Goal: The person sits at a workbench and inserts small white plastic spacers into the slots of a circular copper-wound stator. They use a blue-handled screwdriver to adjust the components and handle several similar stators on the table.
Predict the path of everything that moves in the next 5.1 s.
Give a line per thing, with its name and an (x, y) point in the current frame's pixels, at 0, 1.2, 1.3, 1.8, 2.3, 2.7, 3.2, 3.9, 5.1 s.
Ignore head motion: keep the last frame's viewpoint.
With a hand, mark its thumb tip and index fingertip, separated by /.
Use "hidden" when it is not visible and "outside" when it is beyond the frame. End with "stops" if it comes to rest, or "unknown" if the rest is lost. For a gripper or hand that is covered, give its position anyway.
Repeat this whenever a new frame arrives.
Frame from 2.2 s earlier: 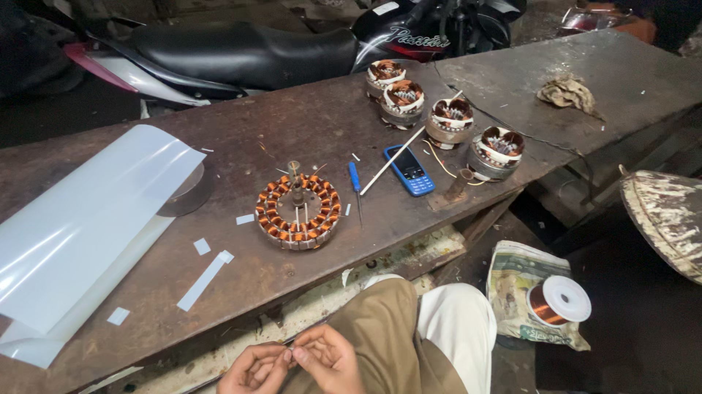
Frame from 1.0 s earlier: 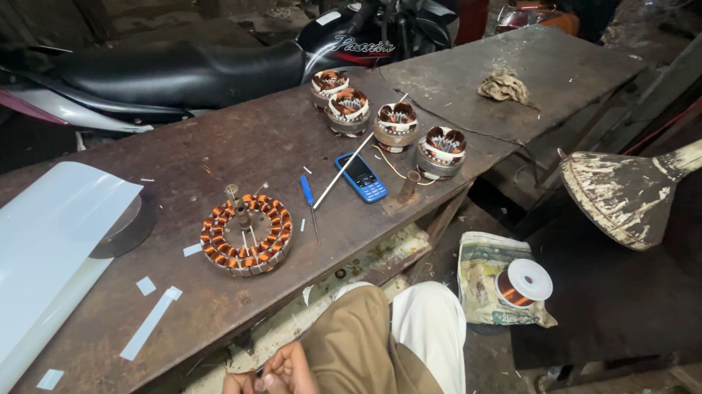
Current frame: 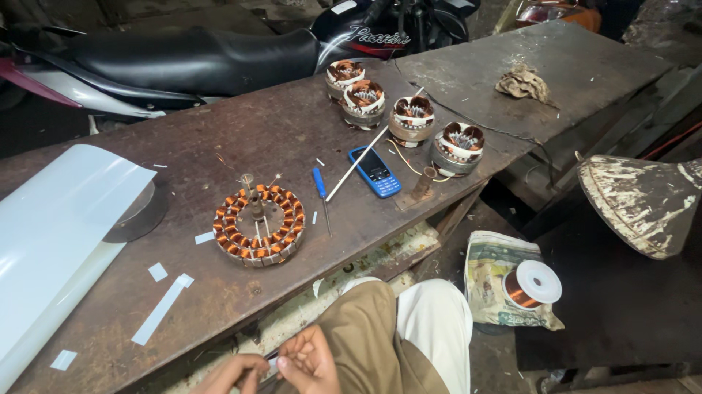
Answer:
small folded white plastic spacer: (272, 359) hidden hidden (294, 347) (253, 265) (258, 258) (243, 244) hidden hidden
left hand: (256, 364)/(260, 359) (256, 236)/(257, 225) (256, 235)/(259, 226) (250, 231)/(253, 227) (252, 232)/(255, 224) (248, 233)/(251, 224) (251, 232)/(253, 223) (251, 240)/(254, 225) (248, 247)/(256, 238)
right hand: (282, 361)/(298, 349) (288, 358)/(310, 351) (288, 357)/(310, 350) (301, 344)/(322, 340) (259, 265)/(290, 250) (262, 259)/(294, 242) (246, 249)/(261, 234) (250, 247)/(252, 225) (255, 250)/(261, 234)

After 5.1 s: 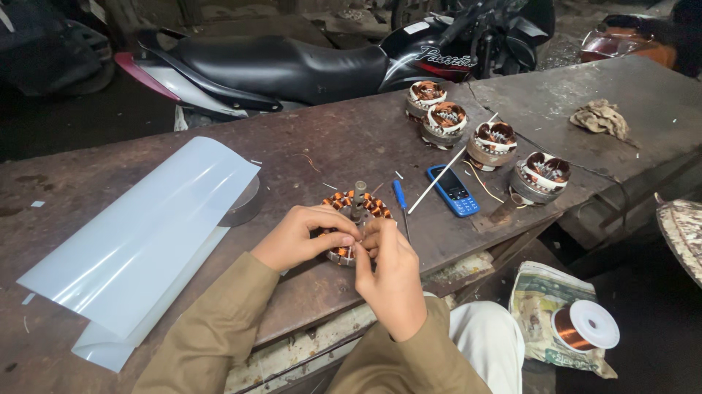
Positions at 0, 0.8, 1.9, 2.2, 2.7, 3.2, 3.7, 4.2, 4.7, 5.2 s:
right hand: (358, 244)/(368, 231) (367, 248)/(388, 223) (359, 242)/(377, 221) (358, 241)/(382, 223) (357, 241)/(381, 221) (358, 240)/(381, 222) (358, 243)/(383, 227) (379, 247)/(400, 220) (446, 271)/(463, 271) (445, 264)/(451, 262)

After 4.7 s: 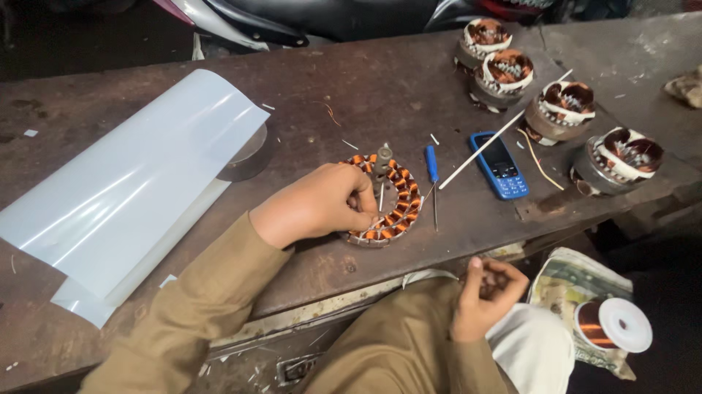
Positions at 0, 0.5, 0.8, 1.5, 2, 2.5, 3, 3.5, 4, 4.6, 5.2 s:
left hand: (369, 223)/(364, 216) (361, 218)/(361, 207) (355, 220)/(346, 215) (354, 222)/(349, 211) (357, 228)/(366, 215) (370, 229)/(371, 220) (372, 233)/(381, 225) (372, 240)/(376, 231) (376, 222)/(376, 213) (375, 225)/(383, 214) (372, 212)/(378, 211)
right hand: (475, 262)/(495, 265) (473, 251)/(480, 249) (469, 245)/(474, 240) (471, 250)/(476, 249) (471, 248)/(472, 248) (461, 250)/(463, 248) (450, 248)/(450, 244) (440, 250)/(446, 243) (439, 250)/(444, 244) (436, 256)/(439, 250) (436, 265)/(434, 250)

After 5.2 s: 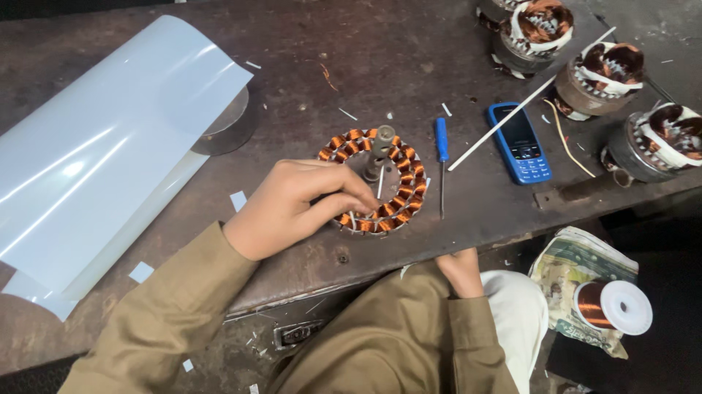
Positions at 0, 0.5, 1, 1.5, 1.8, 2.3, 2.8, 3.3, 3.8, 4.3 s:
left hand: (361, 204)/(368, 203) (364, 214)/(371, 205) (359, 213)/(359, 203) (360, 221)/(359, 211) (359, 218)/(362, 208) (361, 219)/(368, 209) (363, 214)/(368, 204) (361, 220)/(365, 208) (355, 198)/(370, 184) (335, 209)/(366, 185)
right hand: (435, 245)/(435, 229) (429, 248)/(427, 235) (433, 250)/(431, 231) (429, 250)/(428, 230) (433, 255)/(430, 229) (431, 249)/(429, 231) (428, 250)/(428, 229) (431, 251)/(430, 231) (427, 246)/(429, 234) (426, 258)/(430, 263)

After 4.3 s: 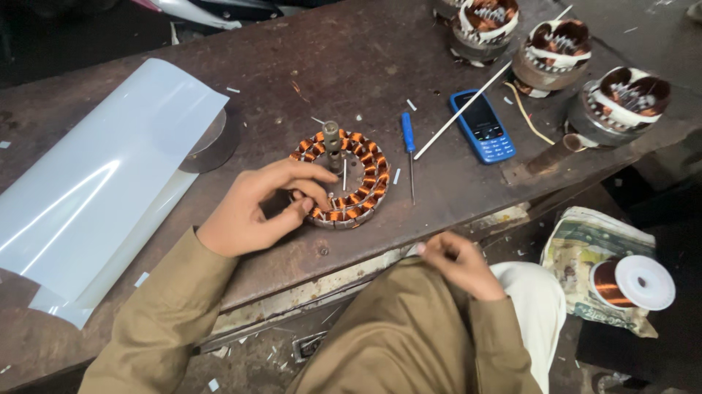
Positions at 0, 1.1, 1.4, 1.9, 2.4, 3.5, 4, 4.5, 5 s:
small white plastic square: (142, 279) (142, 279) (142, 279) (142, 279) (142, 279) (142, 279) (142, 279) (142, 279) (262, 320)
left hand: (303, 204)/(328, 179) (311, 213)/(336, 191) (322, 225)/(352, 205) (303, 201)/(336, 175) (322, 200)/(341, 180) (139, 199)/(130, 181) (215, 246)/(221, 223) (177, 335)/(108, 297) (241, 329)/(241, 319)
right hand: (422, 251)/(428, 256) (413, 264)/(418, 263) (415, 263)/(418, 261) (415, 261)/(418, 257) (416, 261)/(417, 254) (419, 258)/(420, 250) (420, 253)/(419, 245) (440, 287)/(445, 287) (291, 330)/(285, 320)

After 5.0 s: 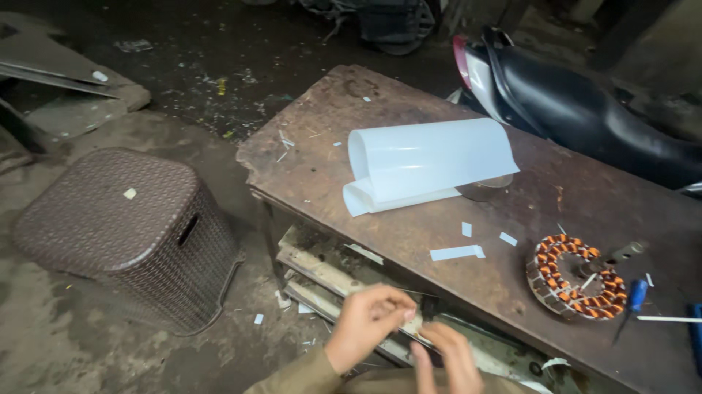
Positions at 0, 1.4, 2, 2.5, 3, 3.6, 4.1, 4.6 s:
small white plastic square: (412, 323) (397, 344) hidden hidden (423, 348) (424, 334) (426, 330) hidden
left hand: (405, 316)/(408, 310) (392, 343)/(395, 334) (382, 344)/(385, 336) outside/(560, 382) outside outside unknown
right hand: (420, 350)/(428, 339) (400, 353)/(403, 337) (410, 354)/(415, 345) (424, 339)/(434, 326) (426, 353)/(438, 344) (426, 338)/(438, 334) (430, 334)/(443, 329) (409, 363)/(425, 358)

